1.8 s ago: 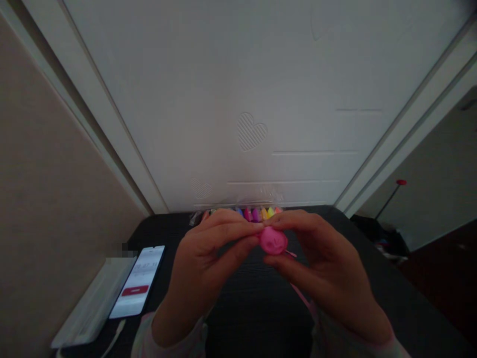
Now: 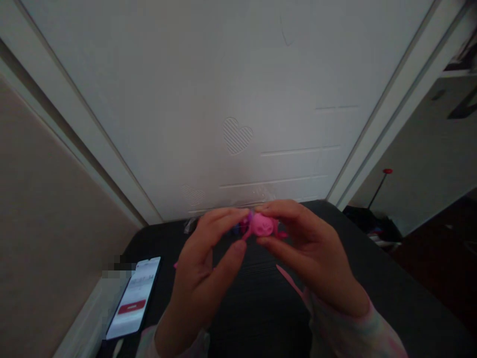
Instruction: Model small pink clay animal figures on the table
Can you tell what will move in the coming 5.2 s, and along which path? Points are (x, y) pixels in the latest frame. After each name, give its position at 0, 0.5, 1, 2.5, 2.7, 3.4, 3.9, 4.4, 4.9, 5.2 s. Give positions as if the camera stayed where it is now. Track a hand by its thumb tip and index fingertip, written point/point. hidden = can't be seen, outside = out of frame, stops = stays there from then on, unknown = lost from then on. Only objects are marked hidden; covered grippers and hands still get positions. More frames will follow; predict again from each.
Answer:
pink clay figure: (262, 226) (272, 213) (275, 211) (271, 213) (270, 213) (271, 214) (267, 217) stops
left hand: (237, 240)/(250, 217) (247, 243)/(232, 235) (244, 229)/(237, 229) (237, 239)/(238, 218) (237, 240)/(237, 211) (239, 239)/(230, 212) (237, 239)/(234, 215) (242, 236)/(225, 208) (241, 238)/(231, 217) (241, 236)/(237, 218)
right hand: (259, 243)/(258, 215) (264, 226)/(271, 204) (267, 225)/(276, 201) (263, 226)/(271, 204) (263, 227)/(269, 204) (265, 228)/(271, 205) (261, 232)/(265, 208) stops

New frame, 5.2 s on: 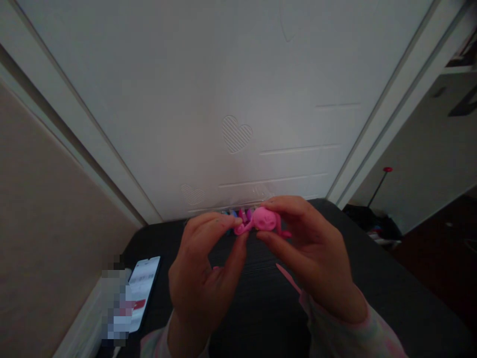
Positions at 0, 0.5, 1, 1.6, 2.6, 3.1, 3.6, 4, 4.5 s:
pink clay figure: (263, 220) (263, 218) (252, 224) (247, 225) (226, 243) (249, 266) (248, 265) (244, 259) (244, 258)
left hand: (240, 237)/(235, 219) (241, 239)/(238, 221) (239, 230)/(246, 219) (235, 224)/(240, 217) (224, 256)/(223, 234) (246, 272)/(251, 260) (244, 278)/(248, 261) (242, 265)/(244, 258) (237, 264)/(240, 251)
right hand: (260, 235)/(263, 210) (259, 233)/(262, 209) (250, 239)/(253, 208) (244, 240)/(245, 219) (225, 260)/(218, 241) (276, 243)/(269, 231) (284, 272)/(283, 277) (259, 251)/(257, 249) (246, 263)/(239, 253)

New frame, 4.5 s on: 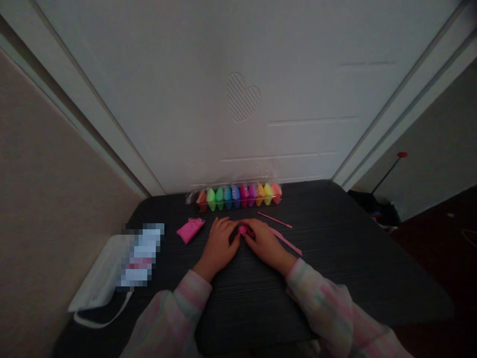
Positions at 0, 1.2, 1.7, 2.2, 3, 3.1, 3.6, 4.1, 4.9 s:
pink clay packet: (190, 231) (196, 225) (225, 237) (235, 251) (220, 269) (220, 270) (223, 273) (200, 237) (199, 229)
left hand: (236, 234)/(240, 223) (197, 228)/(195, 223) (219, 235)/(225, 228) (233, 245)/(236, 236) (221, 261)/(215, 263) (218, 261)/(213, 264) (222, 263)/(217, 272) (207, 240)/(196, 231) (246, 224)/(249, 225)
right hand: (244, 234)/(239, 224) (255, 223)/(250, 218) (237, 237)/(237, 235) (239, 245)/(237, 244) (232, 268)/(230, 261) (231, 274)/(225, 263) (229, 279)/(229, 284) (235, 237)/(237, 220) (242, 231)/(236, 222)

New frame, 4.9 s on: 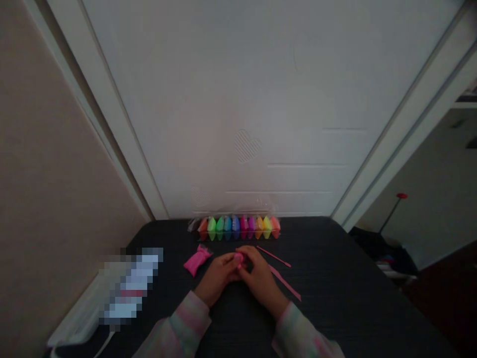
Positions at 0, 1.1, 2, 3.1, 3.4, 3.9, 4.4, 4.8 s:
left hand: (245, 257)/(248, 259) (238, 258)/(242, 260) (241, 256)/(237, 265) (240, 256)/(235, 256) (241, 256)/(237, 253) (232, 253)/(240, 246) (240, 257)/(238, 248) (238, 258)/(233, 250)
right hand: (241, 265)/(236, 254) (241, 263)/(236, 260) (237, 261)/(236, 262) (236, 261)/(235, 259) (245, 252)/(246, 248) (237, 263)/(239, 263) (239, 265)/(236, 251) (235, 270)/(233, 250)

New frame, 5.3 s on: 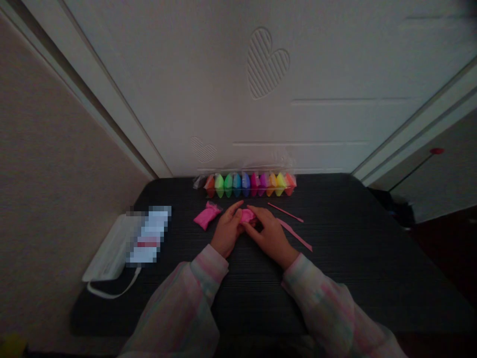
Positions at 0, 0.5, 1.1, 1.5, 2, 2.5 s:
pink clay figure: (247, 216) (244, 219) (246, 216) (238, 224) (240, 229) hidden
left hand: (244, 210)/(244, 202) (243, 222)/(247, 205) (243, 210)/(253, 209) (234, 206)/(244, 215) (250, 214)/(246, 207) (223, 200)/(226, 222)
right hand: (244, 224)/(244, 209) (244, 226)/(238, 214) (253, 218)/(242, 215) (237, 229)/(238, 214) (253, 219)/(250, 209) (254, 218)/(250, 211)

